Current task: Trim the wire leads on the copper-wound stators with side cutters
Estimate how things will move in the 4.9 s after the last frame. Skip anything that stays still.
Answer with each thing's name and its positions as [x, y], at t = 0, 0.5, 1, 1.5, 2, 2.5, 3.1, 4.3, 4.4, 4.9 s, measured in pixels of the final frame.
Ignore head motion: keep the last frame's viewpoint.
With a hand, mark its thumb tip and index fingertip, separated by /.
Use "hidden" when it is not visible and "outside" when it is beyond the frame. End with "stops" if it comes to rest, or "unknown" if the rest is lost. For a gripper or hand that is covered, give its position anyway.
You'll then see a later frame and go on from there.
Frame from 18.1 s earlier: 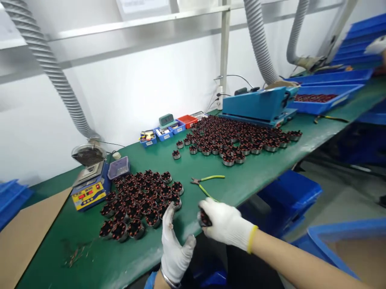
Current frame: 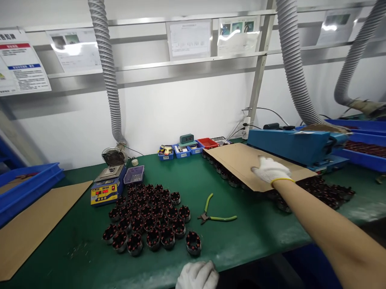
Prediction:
green-handled side cutters: [212, 213] [212, 213] [212, 213] [206, 211] [245, 212] [240, 213] stops
brown cardboard sheet: [256, 164] [261, 165] [247, 167] stops
copper-wound stator: [193, 243] [193, 243] [193, 243] [194, 239] [194, 236] [207, 239] [210, 247] stops
right hand: [245, 162]/[251, 157] [237, 169]/[247, 167] [247, 170]/[253, 160] [220, 232]/[214, 219] [228, 221]/[227, 211] [214, 249]/[217, 248] [217, 231]/[225, 242] [211, 233]/[213, 234] [212, 234]/[210, 230] [212, 239]/[203, 227]

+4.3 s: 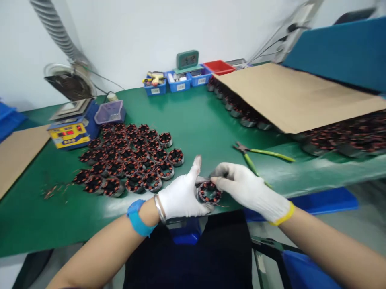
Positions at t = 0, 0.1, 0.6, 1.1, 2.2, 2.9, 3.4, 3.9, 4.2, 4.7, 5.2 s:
copper-wound stator: [209, 193] [209, 192] [207, 191] [201, 187] [200, 190] [201, 192] [198, 190] [204, 188] [201, 189] [202, 191] [209, 190]
left hand: [211, 208]/[196, 152] [212, 209]/[196, 152] [208, 205]/[196, 154] [206, 201]/[204, 176] [207, 192]/[206, 186] [206, 190]/[203, 189] [208, 201]/[205, 175] [206, 187]/[206, 182] [212, 196]/[205, 178] [205, 191]/[203, 186] [206, 191]/[204, 188]
right hand: [211, 178]/[211, 179] [211, 180]/[208, 174] [211, 185]/[200, 171] unknown

